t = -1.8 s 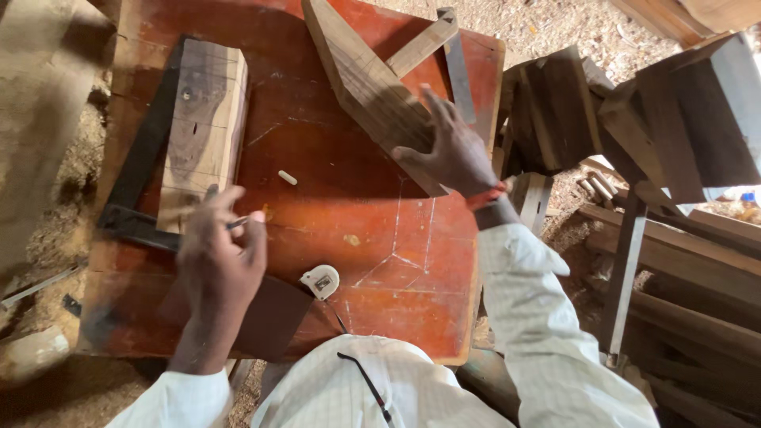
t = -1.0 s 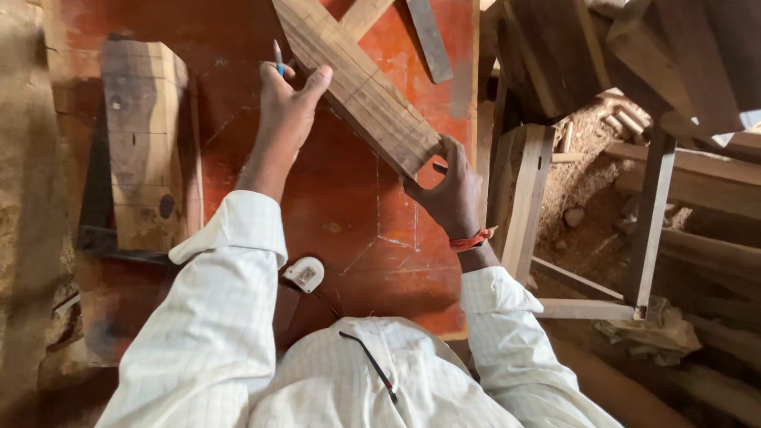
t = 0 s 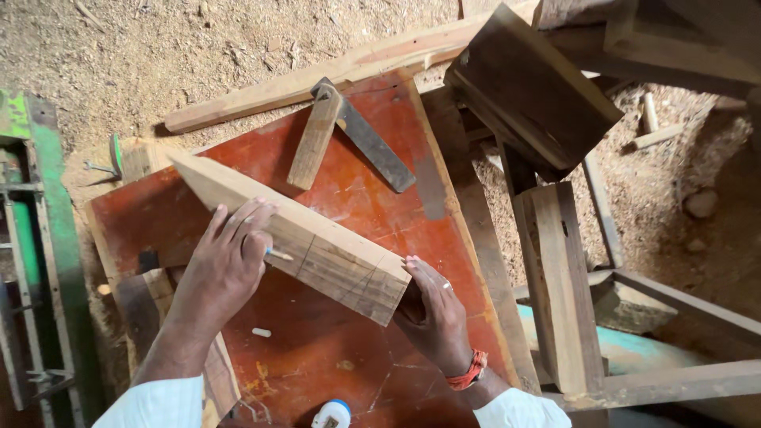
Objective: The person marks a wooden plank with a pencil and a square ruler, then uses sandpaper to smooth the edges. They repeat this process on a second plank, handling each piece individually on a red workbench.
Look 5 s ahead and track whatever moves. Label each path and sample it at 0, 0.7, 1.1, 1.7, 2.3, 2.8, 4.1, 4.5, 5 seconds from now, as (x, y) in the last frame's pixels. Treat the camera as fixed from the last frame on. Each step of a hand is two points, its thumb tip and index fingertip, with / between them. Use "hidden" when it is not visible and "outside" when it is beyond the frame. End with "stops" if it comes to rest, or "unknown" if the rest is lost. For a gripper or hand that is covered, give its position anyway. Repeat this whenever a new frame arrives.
long wooden plank with pointed end: (300, 240) (303, 247) (302, 238) (304, 240) (300, 239) (303, 240) (265, 234) (263, 217) (251, 210)
left hand: (264, 243)/(262, 239) (269, 253)/(264, 248) (271, 246)/(265, 237) (270, 247)/(266, 235) (270, 246)/(265, 232) (272, 245)/(269, 228) (327, 284)/(268, 230) (333, 274)/(274, 218) (323, 268)/(267, 215)
right hand: (392, 306)/(409, 264) (402, 307)/(415, 262) (399, 300)/(414, 255) (399, 299)/(414, 254) (396, 303)/(411, 255) (398, 302)/(412, 254) (380, 207)/(369, 191) (283, 191)/(283, 186) (390, 223)/(382, 220)

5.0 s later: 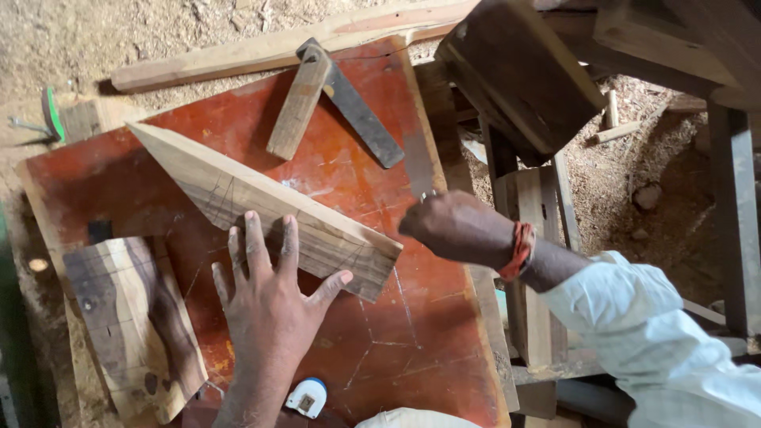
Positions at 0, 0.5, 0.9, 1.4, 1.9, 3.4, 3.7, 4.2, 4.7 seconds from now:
long wooden plank with pointed end: (276, 216) (263, 228) (294, 236) (277, 246) (263, 232) (274, 184) (274, 184) (301, 224) (428, 339)
left hand: (351, 279)/(290, 221) (307, 271)/(279, 227) (275, 235)/(263, 231) (263, 246)/(251, 233) (247, 260)/(250, 235) (101, 400)/(96, 380) outside/(151, 420) outside/(185, 417) (119, 345)/(104, 323)
right hand: (414, 231)/(405, 227) (326, 202)/(327, 199) (437, 361)/(428, 342) (236, 291)/(240, 285) (333, 331)/(336, 327) (483, 393)/(474, 394) (351, 303)/(393, 264) (344, 287)/(374, 273) (455, 427)/(513, 408)

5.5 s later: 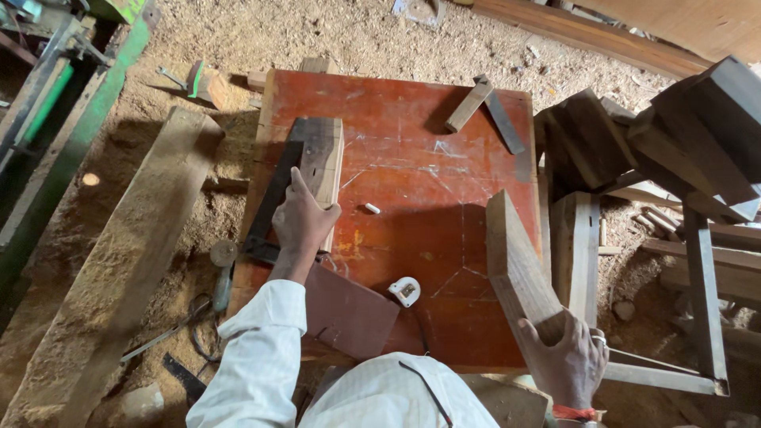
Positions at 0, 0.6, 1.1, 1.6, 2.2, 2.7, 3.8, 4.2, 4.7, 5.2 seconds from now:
long wooden plank with pointed end: (521, 279) (523, 277) (531, 279) outside (758, 424) (707, 383) (701, 379) stops
short two-tone wooden plank: (317, 176) (221, 249) (254, 273) (468, 301) (522, 317) (621, 282) (594, 252) stops
black metal try square: (269, 208) (269, 208) (269, 208) (269, 208) (269, 208) (269, 208) (269, 208) (269, 208) (269, 208) (209, 186)
left hand: (334, 205)/(286, 166) (223, 270)/(207, 252) (252, 305)/(225, 274) (429, 315)/(426, 267) (494, 334)/(481, 278) (592, 299)/(589, 244) (376, 272)/(371, 256) (240, 304)/(236, 285) (241, 300)/(250, 267) (217, 282)/(232, 249)
right hand: (522, 324)/(563, 319) (524, 321)/(570, 309) (522, 326)/(557, 322) outside (721, 415)/outside (707, 383)/(716, 416) (682, 358)/(669, 348) (597, 305)/(609, 317) (376, 355)/(379, 344) (378, 342)/(397, 323)

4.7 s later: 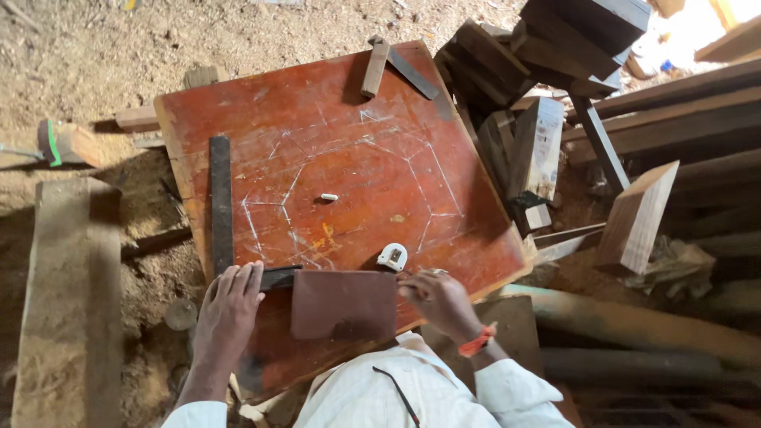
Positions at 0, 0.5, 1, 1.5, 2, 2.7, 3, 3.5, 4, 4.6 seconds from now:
black metal try square: (221, 220) (186, 207) (137, 180) (400, 168) (503, 170) (357, 181) (337, 171) (251, 179) (264, 178) (266, 180)
white tape measure: (392, 257) (392, 257) (426, 220) (458, 235) stops
white chalk piece: (329, 197) (329, 197) (329, 197) (329, 197) (329, 197) (243, 273) (201, 286) stops
left hand: (262, 298)/(259, 265) (230, 292)/(233, 257) (170, 288)/(211, 245) (347, 285)/(353, 279) (348, 224)/(367, 197) (317, 273)/(314, 239) (321, 259)/(322, 231) (291, 254)/(273, 227) (286, 258)/(279, 229) (297, 257)/(281, 230)
right hand: (404, 293)/(402, 284) (400, 282)/(409, 262) (420, 226)/(419, 214) (384, 208)/(384, 213) (487, 203)/(465, 203) (362, 195)/(351, 205) (350, 193)/(350, 195) (381, 222)/(371, 210) (380, 206)/(370, 202) (372, 215)/(367, 213)

